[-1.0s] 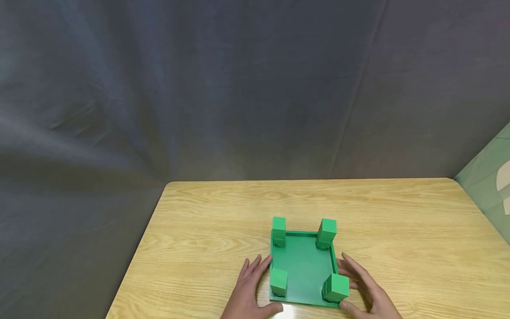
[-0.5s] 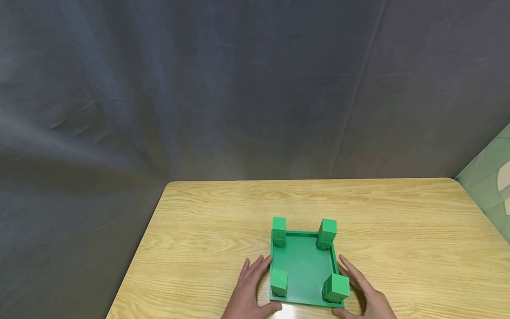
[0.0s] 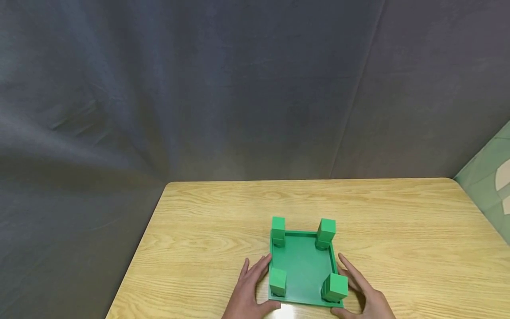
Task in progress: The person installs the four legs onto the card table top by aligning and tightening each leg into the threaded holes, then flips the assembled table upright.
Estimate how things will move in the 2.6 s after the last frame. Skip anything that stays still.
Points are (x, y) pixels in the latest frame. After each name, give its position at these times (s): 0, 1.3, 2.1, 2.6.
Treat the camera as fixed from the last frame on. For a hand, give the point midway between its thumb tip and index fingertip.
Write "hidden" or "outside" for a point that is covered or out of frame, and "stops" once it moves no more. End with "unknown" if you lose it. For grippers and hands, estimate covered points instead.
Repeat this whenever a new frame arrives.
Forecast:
green four-legged miniature table: (304, 266) (309, 269) (315, 268) (318, 270)
left hand: (284, 278) (277, 273) (284, 268) (274, 253)
right hand: (338, 282) (355, 286) unknown

